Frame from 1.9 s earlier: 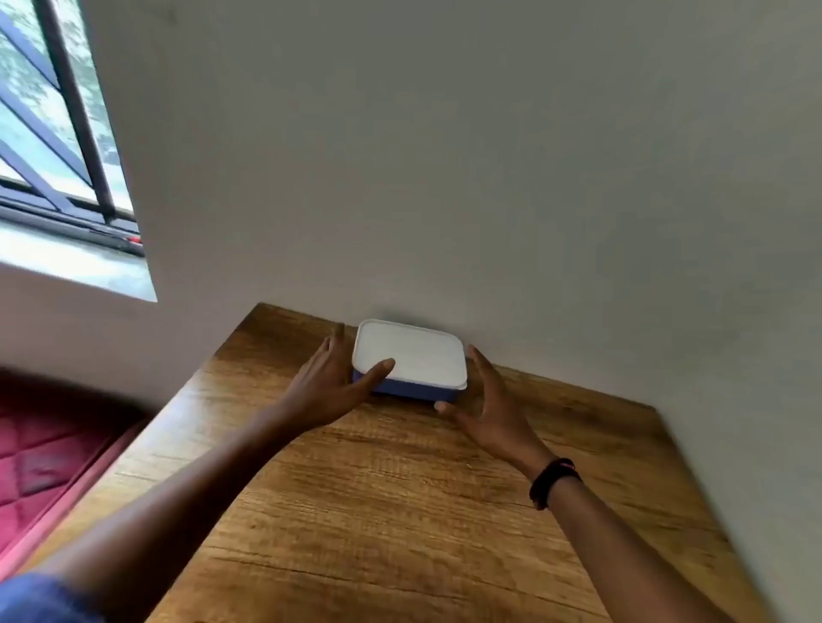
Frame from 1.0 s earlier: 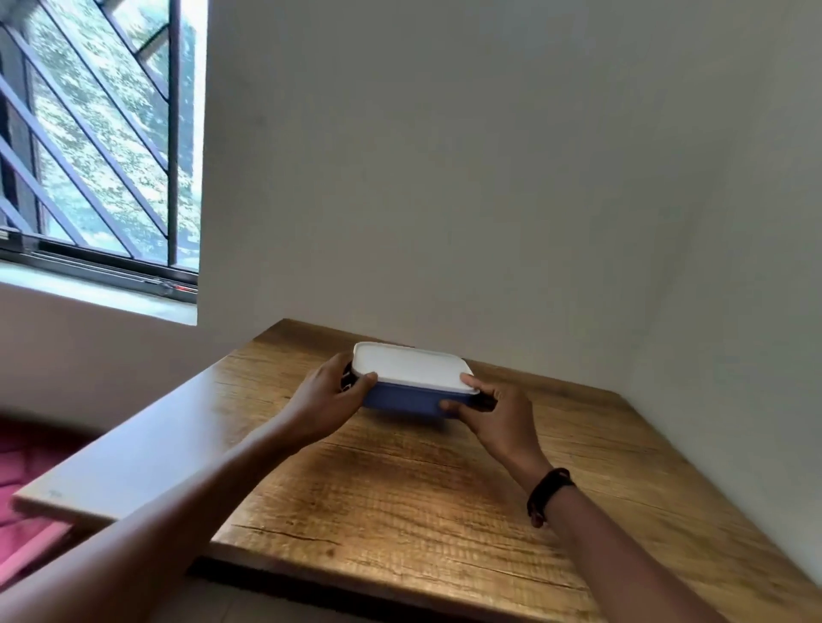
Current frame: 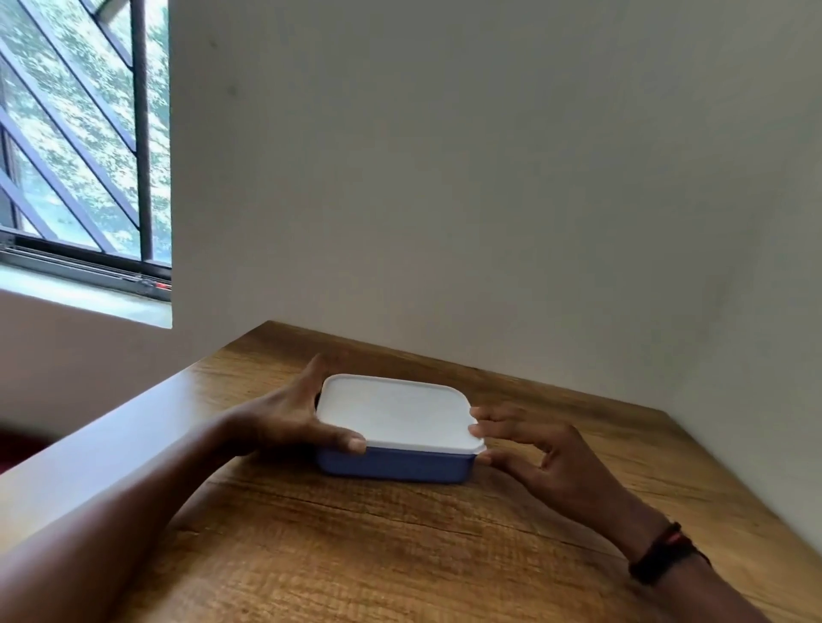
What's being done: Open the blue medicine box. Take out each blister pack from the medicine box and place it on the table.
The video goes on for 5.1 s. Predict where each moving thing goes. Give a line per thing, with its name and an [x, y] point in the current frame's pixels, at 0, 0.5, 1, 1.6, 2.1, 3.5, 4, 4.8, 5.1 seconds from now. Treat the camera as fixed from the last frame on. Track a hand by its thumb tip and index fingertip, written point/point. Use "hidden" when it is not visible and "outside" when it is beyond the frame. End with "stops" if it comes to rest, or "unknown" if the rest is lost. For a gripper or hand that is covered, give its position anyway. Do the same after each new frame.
blue plastic medicine box: [398, 457] [397, 439] [401, 425] [401, 421] [402, 429] stops
white box lid: [399, 414] [403, 392] [411, 366] stops
gold-backed blister pack of yellow capsules: hidden [363, 409] [363, 409] [363, 409] [363, 409] [482, 366] [516, 443] [547, 564] [547, 564]
left hand: [359, 451]/[357, 372] [355, 457]/[350, 351] [352, 460]/[354, 360] [351, 456]/[350, 355] [354, 463]/[356, 349] [357, 464]/[360, 357] [354, 467]/[363, 367] stops
right hand: [483, 459]/[469, 429] [489, 417]/[473, 400] [483, 383]/[478, 372] [458, 385]/[451, 372] [390, 380]/[397, 374] [516, 375]/[513, 370] [540, 433]/[524, 424] [537, 501]/[528, 476] [461, 423]/[459, 404]

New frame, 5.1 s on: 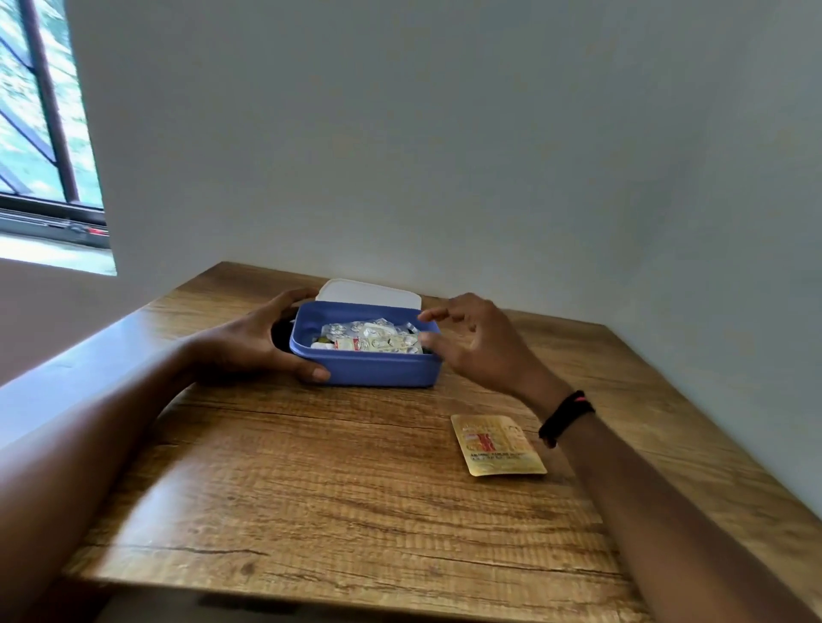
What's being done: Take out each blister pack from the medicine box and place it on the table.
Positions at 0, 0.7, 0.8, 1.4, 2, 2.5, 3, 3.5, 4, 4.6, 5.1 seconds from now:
silver blister pack with red stripe: [372, 343] [373, 341] [373, 342] [420, 289] [394, 341] [382, 442] stops
silver ten-pill blister pack: hidden hidden hidden hidden hidden hidden [361, 343] [349, 343] [382, 318] [344, 335] [250, 447]
right hand: [420, 337]/[418, 322] [416, 343]/[403, 338] [414, 345]/[411, 339] [453, 307]/[453, 303] [430, 329]/[429, 316] [412, 393]/[418, 385] [378, 381]/[380, 329] [369, 383]/[372, 344] [409, 325]/[412, 298] [394, 329]/[383, 320] [289, 436]/[286, 411]

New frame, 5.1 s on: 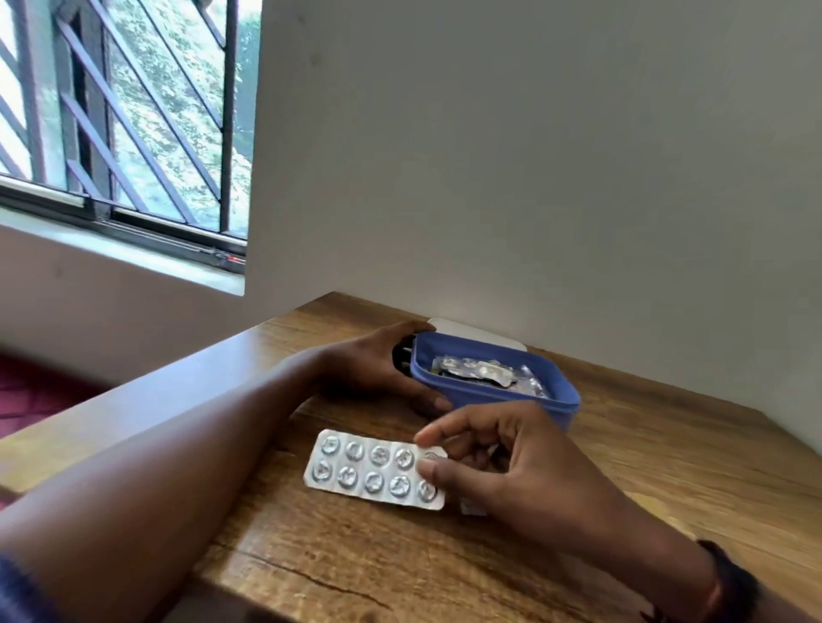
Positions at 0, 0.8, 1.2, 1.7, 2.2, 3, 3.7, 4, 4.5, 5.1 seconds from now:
single large-cell blister pack: hidden hidden hidden [532, 340] [536, 338] [360, 532] [352, 541] stops
right hand: [416, 465]/[412, 437] [498, 398]/[504, 368] [496, 407]/[490, 379] [540, 350]/[543, 338] [543, 349]/[557, 323] [380, 548]/[373, 509] [414, 446]/[393, 431] [497, 372]/[522, 334] [490, 402]/[502, 386] [510, 378]/[529, 363]

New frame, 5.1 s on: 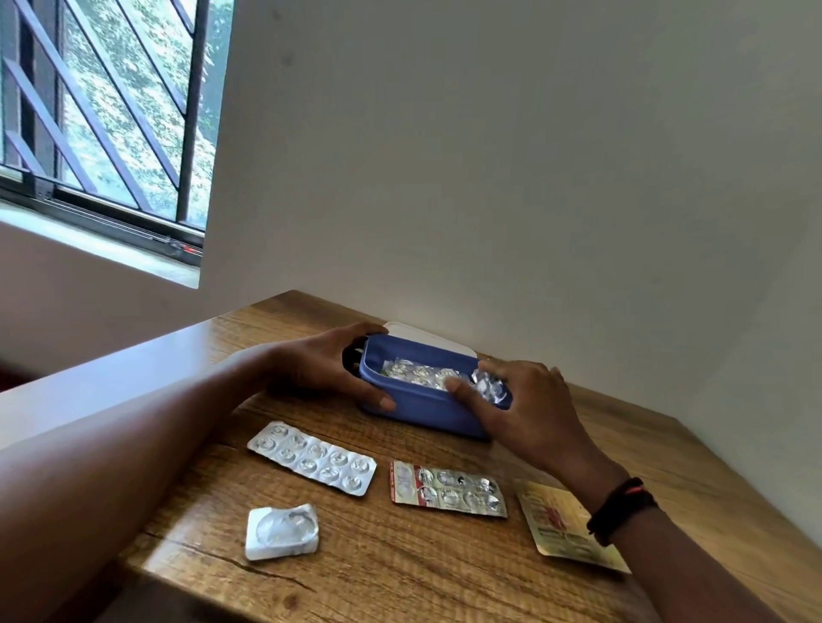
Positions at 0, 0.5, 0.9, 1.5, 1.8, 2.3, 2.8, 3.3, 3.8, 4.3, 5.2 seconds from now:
clear blister pack with one white tablet: [488, 387] [505, 361] [469, 349] [447, 512] [438, 570] stops
large silver blister pack: hidden hidden hidden hidden hidden [425, 378] [425, 378] [421, 374] [423, 373] [428, 373] [526, 312]
right hand: [449, 382]/[471, 369] [500, 349]/[508, 333] [490, 363]/[489, 350] [459, 495]/[436, 476] [446, 530]/[430, 519] [437, 429]/[453, 365] [428, 430]/[443, 397] [429, 422]/[439, 386] [423, 417]/[436, 385] [423, 407]/[425, 383] [546, 335]/[545, 310]

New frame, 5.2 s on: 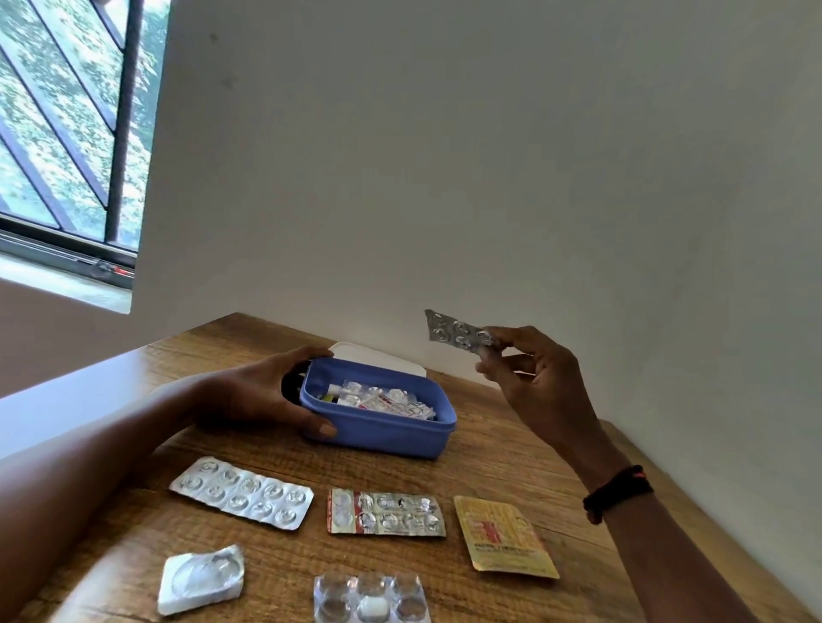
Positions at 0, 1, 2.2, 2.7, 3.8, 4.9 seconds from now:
large silver blister pack: [461, 333] outside [514, 621] stops
small orange blister pack with white back: hidden hidden hidden hidden [446, 360] [507, 428]
right hand: [481, 353]/[478, 330] [534, 602]/[521, 582] [403, 394]/[397, 419] [388, 385]/[388, 443] [472, 369]/[464, 351] [508, 410]/[508, 411]

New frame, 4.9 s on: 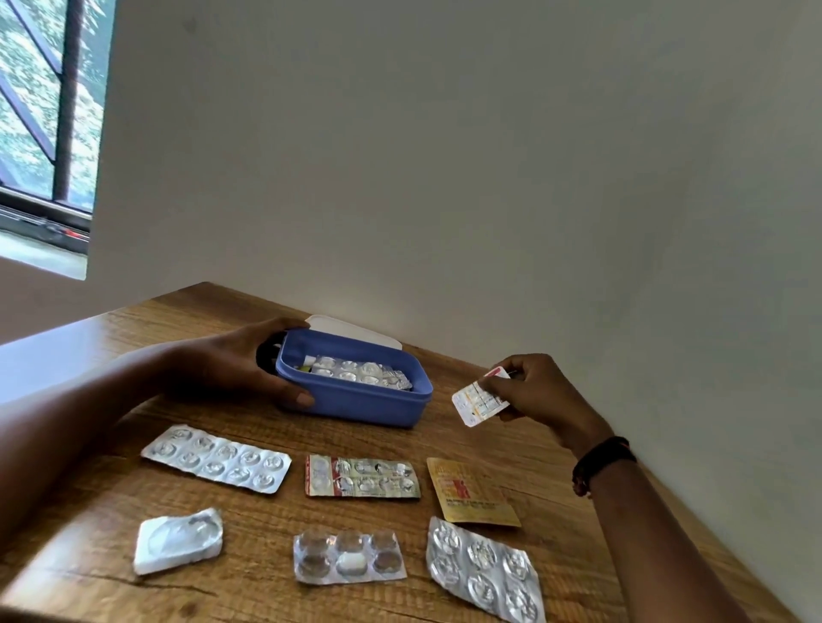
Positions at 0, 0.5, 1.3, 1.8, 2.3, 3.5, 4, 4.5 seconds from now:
blue plastic medicine box: [353, 379] [352, 376] [347, 367] [348, 366] [353, 371] [333, 357] [334, 358] [346, 355]
small orange blister pack with white back: [482, 397] [454, 429] hidden hidden [449, 432] stops
silver six-pill blister pack: [353, 372] [353, 372] [353, 372] [343, 359] [388, 313] [374, 370] [351, 423] [351, 423]
left hand: [308, 403]/[315, 329] [311, 401]/[314, 327] [307, 403]/[314, 318] [307, 398]/[314, 315] [309, 398]/[313, 320] [304, 382]/[302, 328] [302, 388]/[294, 311] [306, 393]/[313, 296]
right hand: [481, 381]/[482, 382] [451, 417]/[456, 412] [359, 398]/[367, 362] [351, 397]/[358, 374] [405, 338]/[405, 338] [409, 374]/[405, 360] [390, 371]/[385, 355] [376, 361]/[383, 329]

